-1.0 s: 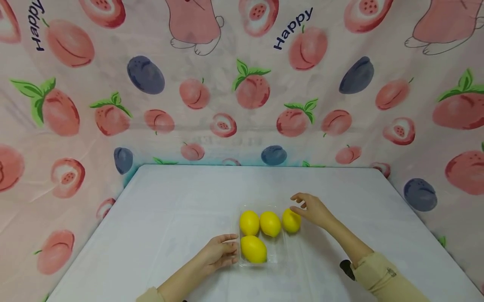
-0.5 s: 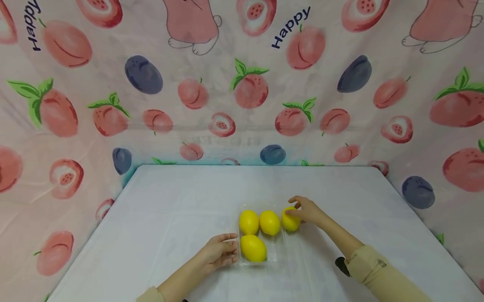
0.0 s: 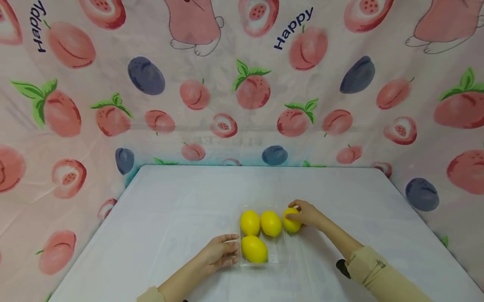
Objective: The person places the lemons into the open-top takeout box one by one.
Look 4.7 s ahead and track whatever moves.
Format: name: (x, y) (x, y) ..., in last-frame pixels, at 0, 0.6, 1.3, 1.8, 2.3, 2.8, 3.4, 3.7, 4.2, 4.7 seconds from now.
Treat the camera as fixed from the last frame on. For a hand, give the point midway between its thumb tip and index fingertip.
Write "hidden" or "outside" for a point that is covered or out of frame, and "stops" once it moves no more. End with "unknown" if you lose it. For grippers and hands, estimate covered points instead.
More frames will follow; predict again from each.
yellow lemon: (292, 221) (293, 220) (296, 220) (295, 219) (295, 220) (293, 221) (283, 228) (279, 234) (276, 240) (276, 244)
right hand: (288, 212) (289, 213) (292, 212) (291, 212) (291, 211) (289, 212) (279, 218) (275, 225) (270, 232) (271, 236)

